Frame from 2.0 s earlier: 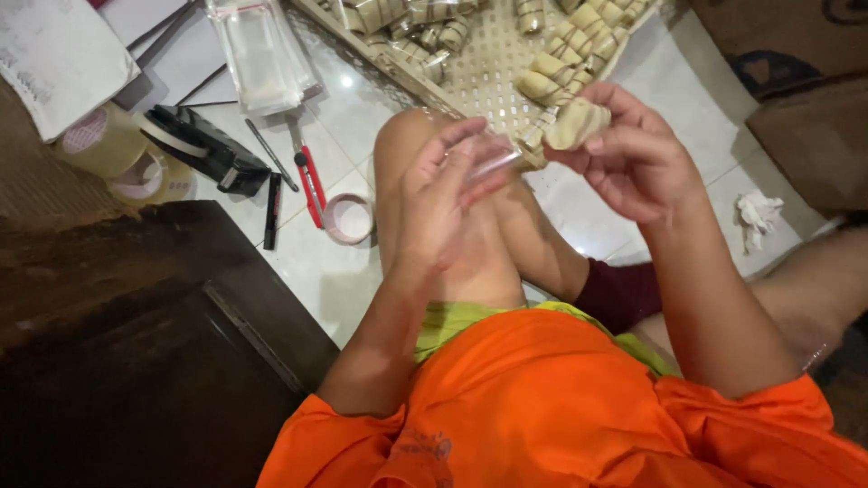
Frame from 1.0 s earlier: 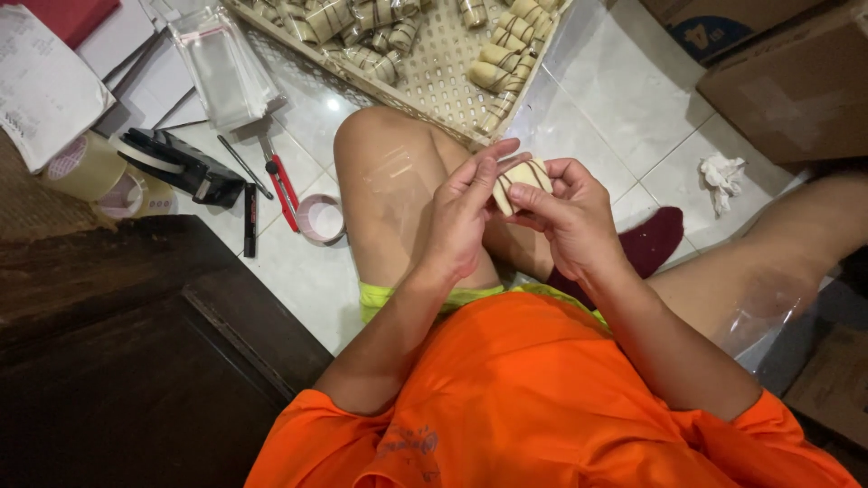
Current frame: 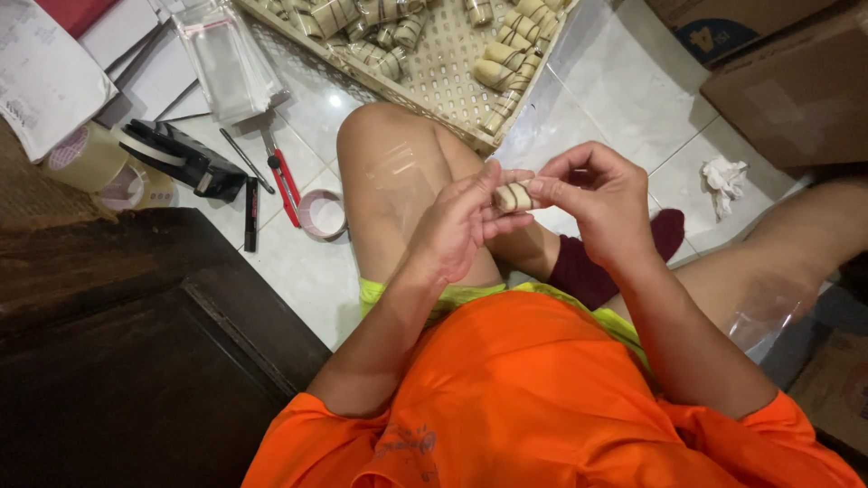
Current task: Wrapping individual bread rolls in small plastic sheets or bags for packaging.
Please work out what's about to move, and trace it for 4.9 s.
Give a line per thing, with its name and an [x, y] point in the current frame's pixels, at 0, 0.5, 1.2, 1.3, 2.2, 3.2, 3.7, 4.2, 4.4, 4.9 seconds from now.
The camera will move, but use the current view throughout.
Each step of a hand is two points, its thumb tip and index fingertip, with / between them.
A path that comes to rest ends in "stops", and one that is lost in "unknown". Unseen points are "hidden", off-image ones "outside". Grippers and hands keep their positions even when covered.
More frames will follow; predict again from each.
striped bread roll: [515, 198] [515, 207] [516, 199] [521, 197] [478, 190] hidden hidden hidden hidden hidden
striped bread roll: hidden hidden hidden hidden hidden [444, 46] [531, 112] [542, 204] [523, 230] [536, 225]
clear plastic wrapper: [518, 198] [515, 203] [516, 196] [520, 194] [478, 190] hidden hidden hidden hidden hidden
clear plastic wrapper: [399, 179] [399, 179] [399, 179] [399, 179] [399, 179] [381, 205] [451, 194] [496, 217] [509, 239] [525, 244]
left hand: [509, 173]/[524, 170] [515, 189]/[514, 175] [506, 183]/[509, 172] [506, 180]/[511, 174] [445, 164]/[446, 213] [360, 182]/[363, 170] [439, 166]/[454, 156] [490, 186]/[503, 175] [491, 178]/[509, 172] [518, 195]/[519, 178]
right hand: [528, 188]/[547, 170] [521, 188]/[531, 176] [521, 211]/[528, 183] [525, 206]/[530, 182] [480, 204]/[475, 173] [453, 55]/[446, 26] [556, 101]/[508, 77] [539, 226]/[528, 162] [533, 246]/[514, 187] [521, 244]/[532, 173]

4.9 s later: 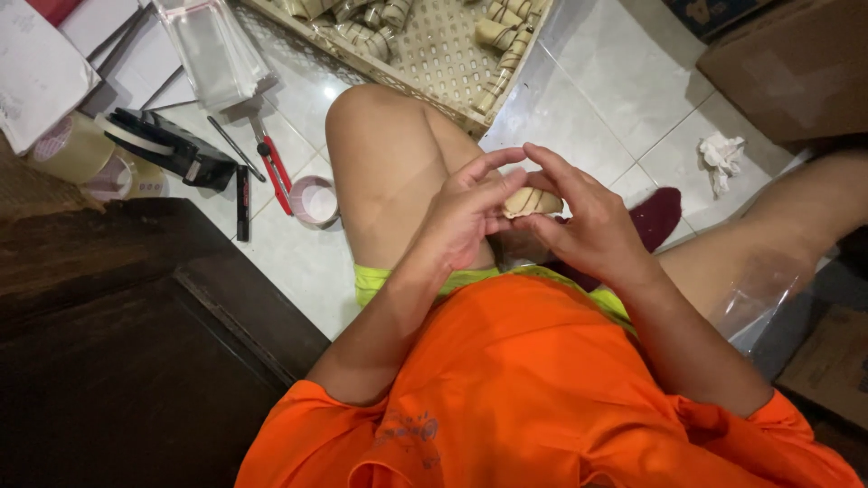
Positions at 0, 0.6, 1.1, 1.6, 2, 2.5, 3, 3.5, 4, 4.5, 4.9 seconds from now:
striped bread roll: [532, 202] [530, 197] [530, 197] [533, 191] [531, 199] [532, 198] [540, 203] [534, 190] [489, 203] [416, 71] [416, 71]
clear plastic wrapper: [522, 224] [536, 220] [531, 201] [537, 192] [535, 200] [536, 196] [541, 200] [535, 189] [491, 203] [418, 69] [418, 69]
clear plastic sheets: [759, 291] [759, 291] [759, 291] [759, 291] [759, 291] [759, 291] [759, 291] [759, 291] [759, 291] [759, 291] [757, 247]
left hand: [514, 172]/[515, 156] [538, 193]/[526, 162] [531, 174]/[535, 176] [545, 197]/[536, 169] [546, 194]/[541, 173] [539, 186]/[533, 167] [540, 188]/[534, 178] [553, 201]/[543, 172] [531, 187]/[529, 180] [550, 101]/[551, 80] [629, 245]/[629, 215]
right hand: [517, 221]/[526, 147] [566, 210]/[563, 177] [549, 197]/[563, 192] [550, 196]/[552, 166] [547, 192]/[552, 177] [538, 222]/[557, 201] [550, 209]/[565, 185] [564, 187]/[580, 120] [582, 233]/[597, 195] [771, 332]/[798, 329] [761, 303]/[783, 290]

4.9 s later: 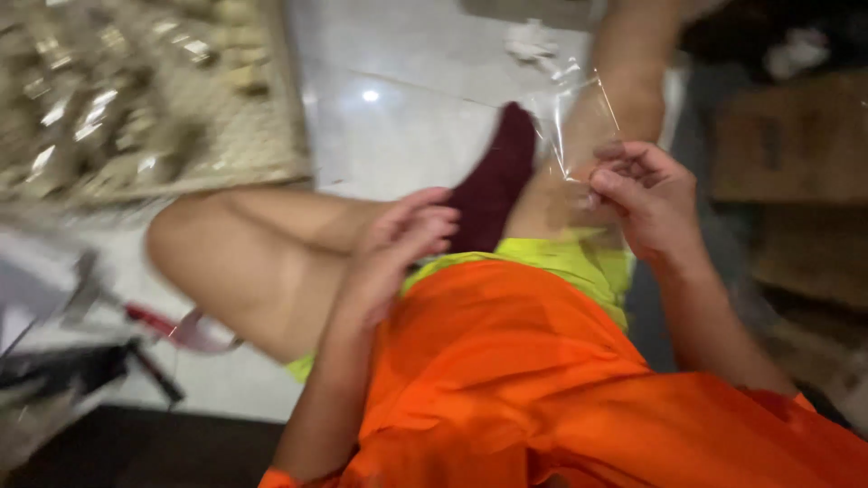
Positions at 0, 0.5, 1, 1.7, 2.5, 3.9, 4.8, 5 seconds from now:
striped bread roll: hidden hidden hidden hidden [184, 98] [322, 240] [323, 237] [318, 235]
clear plastic wrapper: hidden hidden [344, 259] [152, 294] [190, 300] [324, 266] [324, 242] [320, 231]
clear plastic sheets: [576, 125] [363, 233] [286, 252] [254, 230] stops
left hand: [435, 221]/[432, 187] [217, 239]/[216, 223] [161, 311]/[140, 296] [120, 288]/[116, 267] [130, 268]/[154, 242] [289, 223]/[315, 203] [313, 230]/[317, 205] [297, 224]/[318, 205]
right hand: [594, 180]/[607, 156] [316, 237]/[305, 210] [331, 246]/[306, 215] [210, 136]/[190, 111] [194, 88]/[149, 71] [345, 237]/[254, 201] [336, 247]/[341, 236] [332, 224]/[347, 214]

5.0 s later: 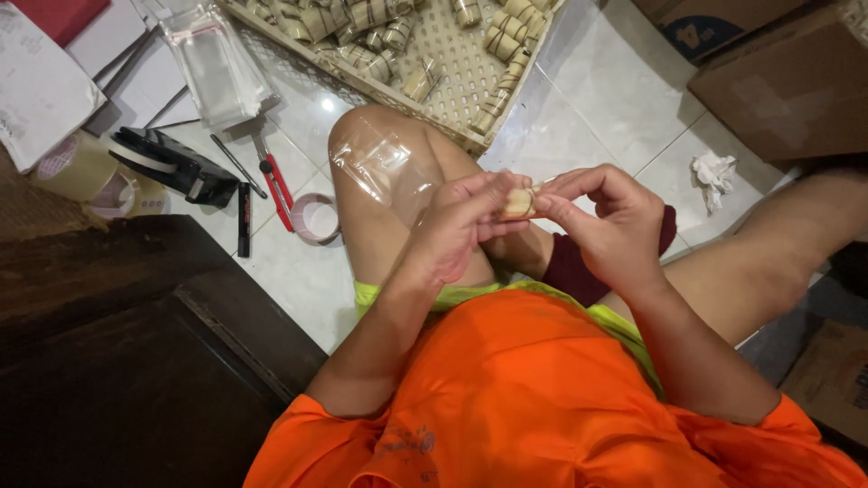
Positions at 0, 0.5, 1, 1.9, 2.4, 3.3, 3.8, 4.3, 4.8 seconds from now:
striped bread roll: [515, 203] [521, 197] [515, 210] [493, 188] [429, 122] hidden hidden hidden hidden
clear plastic wrapper: [519, 202] [524, 199] [523, 205] [493, 188] [429, 122] hidden hidden hidden hidden
clear plastic sheets: [378, 163] [378, 163] [378, 163] [378, 163] [378, 163] [411, 197] [402, 200] [387, 202] [365, 178]
left hand: [516, 185]/[524, 181] [530, 204]/[521, 174] [518, 200]/[516, 180] [508, 215]/[495, 170] [415, 110]/[413, 115] [293, 96]/[277, 81] [296, 143]/[296, 137] [335, 191]/[309, 193] [363, 212]/[346, 208]
right hand: [536, 203]/[556, 204] [525, 196]/[536, 173] [540, 201]/[561, 181] [496, 196]/[507, 171] [423, 148]/[424, 99] unknown

